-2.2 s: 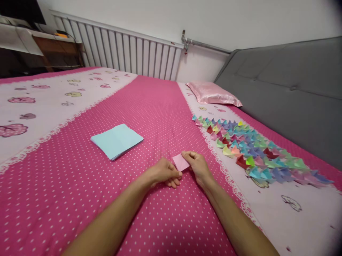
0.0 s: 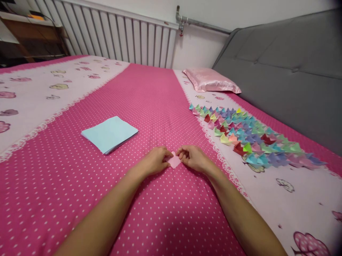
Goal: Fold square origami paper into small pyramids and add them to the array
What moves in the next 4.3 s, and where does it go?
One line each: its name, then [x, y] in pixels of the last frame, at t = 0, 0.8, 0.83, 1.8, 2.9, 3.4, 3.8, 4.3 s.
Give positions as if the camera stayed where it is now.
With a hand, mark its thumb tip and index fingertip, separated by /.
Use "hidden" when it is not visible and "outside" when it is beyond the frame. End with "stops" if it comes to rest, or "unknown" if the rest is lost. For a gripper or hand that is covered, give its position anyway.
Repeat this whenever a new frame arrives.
pink origami paper: [174, 161] [174, 159] [174, 159] [174, 161] [173, 160] [172, 150] [174, 150] [176, 151]
left hand: [167, 163]/[170, 165] [170, 161]/[170, 166] [170, 161]/[170, 166] [168, 158]/[169, 158] [161, 163]/[173, 158] [175, 153]/[174, 156] [171, 152]/[171, 146] [171, 152]/[175, 150]
right hand: [183, 159]/[173, 155] [180, 163]/[175, 160] [180, 163]/[176, 160] [176, 158]/[175, 158] [182, 161]/[172, 154] [175, 152]/[175, 152] [178, 150]/[176, 146] [180, 148]/[177, 147]

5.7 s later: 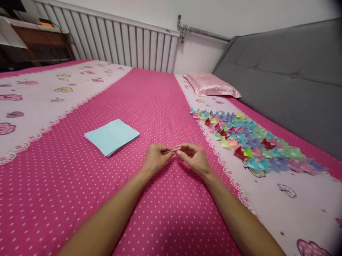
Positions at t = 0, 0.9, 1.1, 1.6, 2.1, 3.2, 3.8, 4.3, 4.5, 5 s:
pink origami paper: [173, 150] [175, 152] [176, 152] [177, 151] [176, 152] [177, 154] [180, 147] [173, 147] stops
left hand: [175, 152]/[176, 150] [175, 153]/[176, 156] [174, 154]/[176, 156] [175, 152]/[176, 153] [176, 153]/[178, 152] [173, 155]/[174, 155] [183, 150]/[185, 145] [176, 145]/[181, 148] stops
right hand: [177, 152]/[176, 149] [178, 153]/[176, 152] [179, 153]/[177, 153] [183, 150]/[182, 149] [178, 153]/[176, 149] [181, 154]/[180, 156] [181, 149]/[180, 148] [178, 151]/[177, 147] [177, 150]/[176, 147] [176, 154]/[173, 146]

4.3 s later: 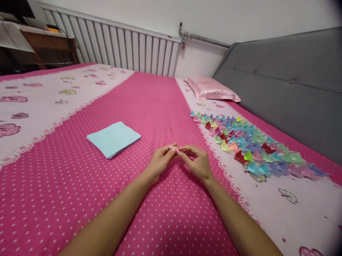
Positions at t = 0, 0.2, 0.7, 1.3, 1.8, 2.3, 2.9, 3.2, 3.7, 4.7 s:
left hand: [178, 148]/[182, 151] [179, 150]/[183, 152] [179, 150]/[182, 153] [180, 154]/[185, 157] [178, 159]/[179, 141] [181, 153]/[179, 146] [182, 155]/[177, 145] [180, 157]/[176, 147] [184, 158]/[180, 165] [182, 158]/[178, 164]
right hand: [179, 154]/[178, 150] [179, 153]/[177, 150] [177, 156]/[175, 149] [178, 156]/[174, 150] [181, 156]/[173, 149] [185, 152]/[180, 148] [183, 153]/[180, 150] [177, 155]/[180, 146] [181, 151]/[181, 156] [179, 153]/[178, 151]

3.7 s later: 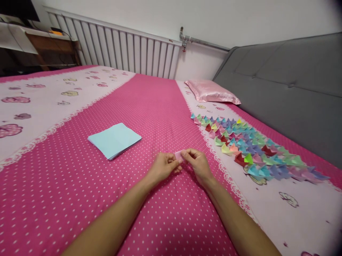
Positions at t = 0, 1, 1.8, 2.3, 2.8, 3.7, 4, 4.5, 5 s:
pink origami paper: [180, 156] [179, 155] [176, 158] [176, 160] [177, 160] [175, 160] [175, 159] [175, 159] [173, 161]
left hand: [185, 160]/[181, 167] [182, 160]/[179, 166] [175, 158]/[176, 158] [174, 160]/[176, 160] [175, 160]/[176, 161] [165, 157]/[169, 158] [164, 157]/[168, 158] [166, 162]/[171, 160] [168, 162]/[172, 163]
right hand: [182, 153]/[182, 158] [180, 155]/[179, 153] [177, 158]/[176, 157] [178, 159]/[177, 160] [179, 160]/[178, 161] [184, 158]/[183, 158] [185, 159]/[184, 157] [185, 159]/[182, 158] [183, 163]/[177, 161]

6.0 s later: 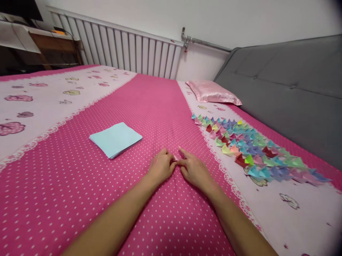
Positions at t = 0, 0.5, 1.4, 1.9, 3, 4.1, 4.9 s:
left hand: [174, 161]/[174, 163] [174, 161]/[176, 164] [171, 162]/[170, 166] [172, 162]/[170, 167] [174, 163]/[173, 167] [172, 162]/[173, 162] [164, 152]/[166, 149]
right hand: [183, 165]/[175, 163] [181, 160]/[180, 161] [178, 163]/[175, 164] [181, 167]/[181, 169] [179, 165]/[180, 168] [184, 169]/[181, 162] [184, 163]/[181, 162]

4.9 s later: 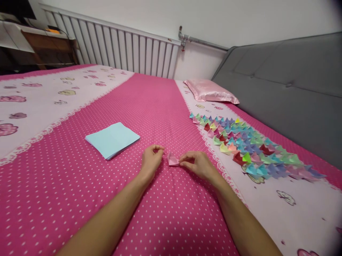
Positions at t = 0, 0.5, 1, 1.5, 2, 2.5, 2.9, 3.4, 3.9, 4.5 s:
pink origami paper: [173, 160] [196, 136] [202, 127] hidden hidden hidden hidden hidden hidden hidden
stack of light blue paper: [113, 139] [113, 139] [113, 139] [113, 139] [113, 139] [113, 139] [113, 139] [113, 139] [113, 137] [110, 161]
left hand: [162, 152]/[163, 149] [161, 152]/[163, 151] [160, 153]/[164, 152] [160, 154]/[163, 152] [153, 184]/[159, 182] outside outside/[138, 255] [105, 223]/[107, 194] [108, 155]/[113, 141] [79, 183]/[102, 171]
right hand: [182, 163]/[179, 162] [201, 141]/[198, 139] [205, 127]/[203, 126] [211, 128]/[210, 123] [228, 208]/[226, 190] [233, 212]/[231, 194] [235, 213]/[232, 196] [236, 211]/[233, 196] stops

